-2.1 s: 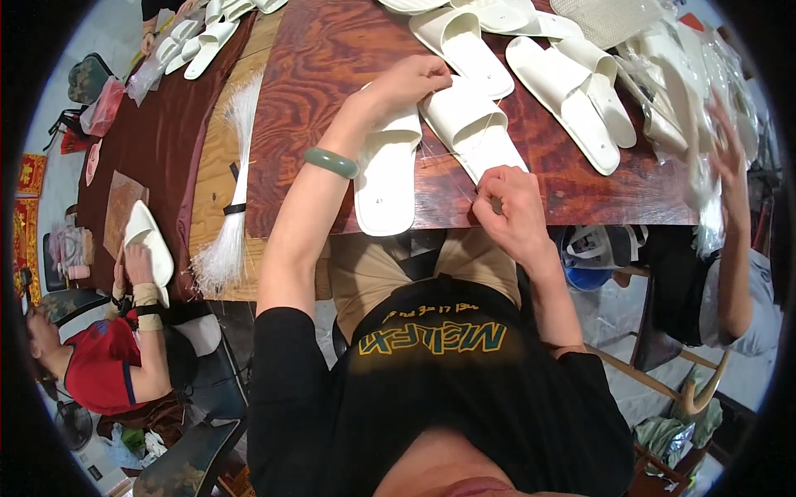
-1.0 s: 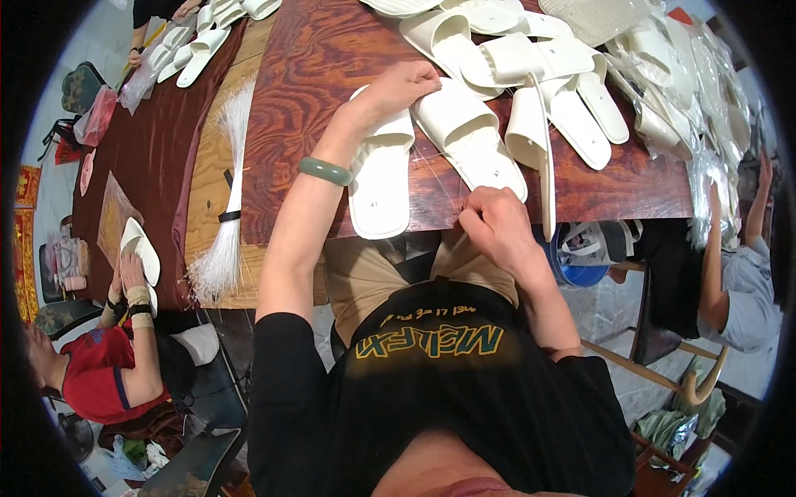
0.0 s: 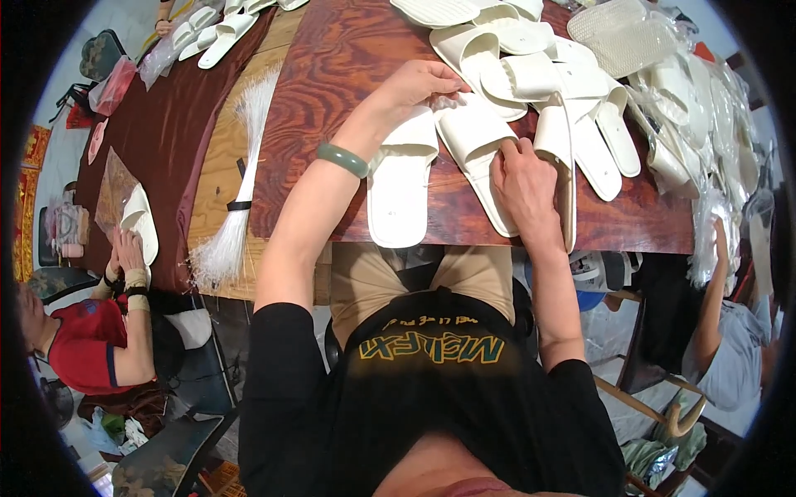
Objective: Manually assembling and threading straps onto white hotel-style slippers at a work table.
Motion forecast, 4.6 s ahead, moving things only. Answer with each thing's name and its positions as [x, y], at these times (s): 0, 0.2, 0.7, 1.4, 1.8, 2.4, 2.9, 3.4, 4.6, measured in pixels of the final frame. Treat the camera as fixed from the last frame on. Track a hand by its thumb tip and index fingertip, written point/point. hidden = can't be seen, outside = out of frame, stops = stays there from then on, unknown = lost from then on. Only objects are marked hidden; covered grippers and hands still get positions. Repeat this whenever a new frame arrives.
thin clear plastic tie: [435, 137] [437, 132] [429, 75] [430, 87] [430, 85] [430, 86] [431, 86] [431, 86] hidden
left hand: [464, 85]/[467, 91] [448, 76]/[455, 83] [409, 76]/[417, 72] [422, 89]/[427, 82] [420, 87]/[427, 82] [420, 89]/[430, 85] [421, 88]/[431, 86] [421, 91]/[431, 87] [417, 199]/[379, 166]
right hand: [498, 157]/[509, 156] [494, 143]/[502, 138] [446, 75]/[442, 70] [442, 91]/[444, 84] [444, 88]/[446, 82] [444, 88]/[445, 84] [443, 90]/[444, 85] [444, 89]/[445, 85] [458, 81]/[460, 70]

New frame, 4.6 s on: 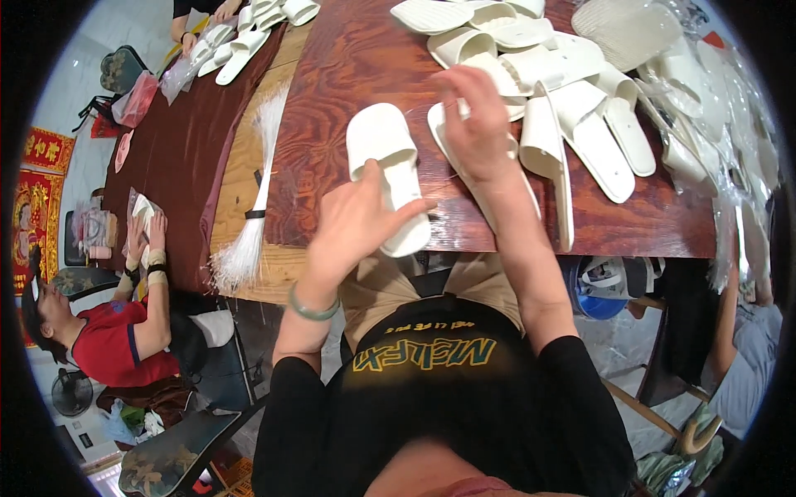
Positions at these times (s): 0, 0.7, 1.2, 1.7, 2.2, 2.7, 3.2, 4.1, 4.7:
white slipper: [391, 174] [372, 124] [198, 183] [184, 188] stops
white slipper: [470, 174] [442, 138] [211, 163] stops
white slipper: [550, 157] [577, 155] [457, 129] [441, 131] [377, 183] [377, 183] [377, 183] [377, 183] [384, 166]
white slipper: [550, 66] [550, 66] [550, 66] [536, 80] [489, 153] [488, 161] stops
thin clear plastic tie: hidden hidden hidden hidden hidden [403, 222] [392, 207] [401, 171] [409, 130]
left hand: [412, 207]/[377, 176] [398, 117]/[393, 124] [191, 152]/[186, 162] [433, 133]/[405, 107] [339, 175]/[312, 141] [393, 230]/[349, 163] [375, 242]/[374, 239] [364, 226]/[362, 232] [401, 165]/[398, 172]
right hand: [443, 88]/[443, 77] [590, 168]/[607, 148] [499, 142]/[504, 117] [521, 97]/[535, 99] [461, 199]/[466, 182] [400, 226]/[400, 212] [409, 179]/[415, 174] [447, 108]/[450, 105] [414, 101]/[436, 100]

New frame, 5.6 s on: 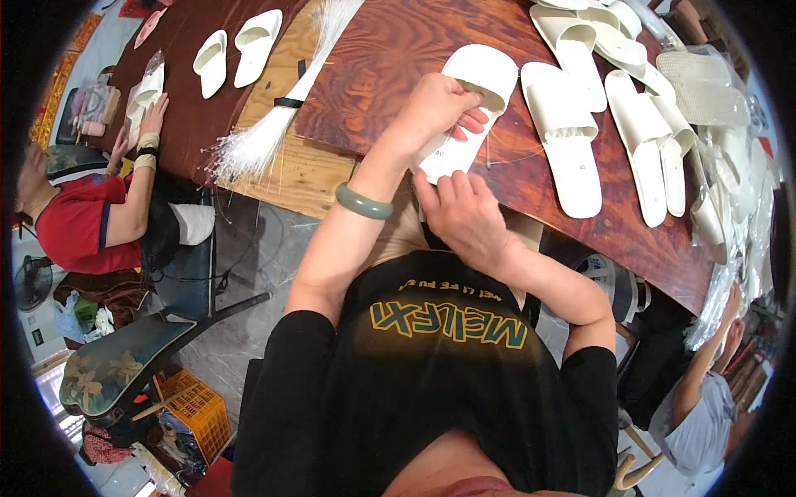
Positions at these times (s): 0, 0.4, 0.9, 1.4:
thin clear plastic tie: [445, 143] [466, 136] [428, 94] [498, 153]
left hand: [480, 96]/[478, 106] [477, 99]/[471, 108] [468, 39]/[445, 43] [479, 36]/[470, 34]
right hand: [437, 201]/[430, 177] [475, 187]/[472, 173] [478, 161]/[483, 152] [561, 167]/[552, 158]

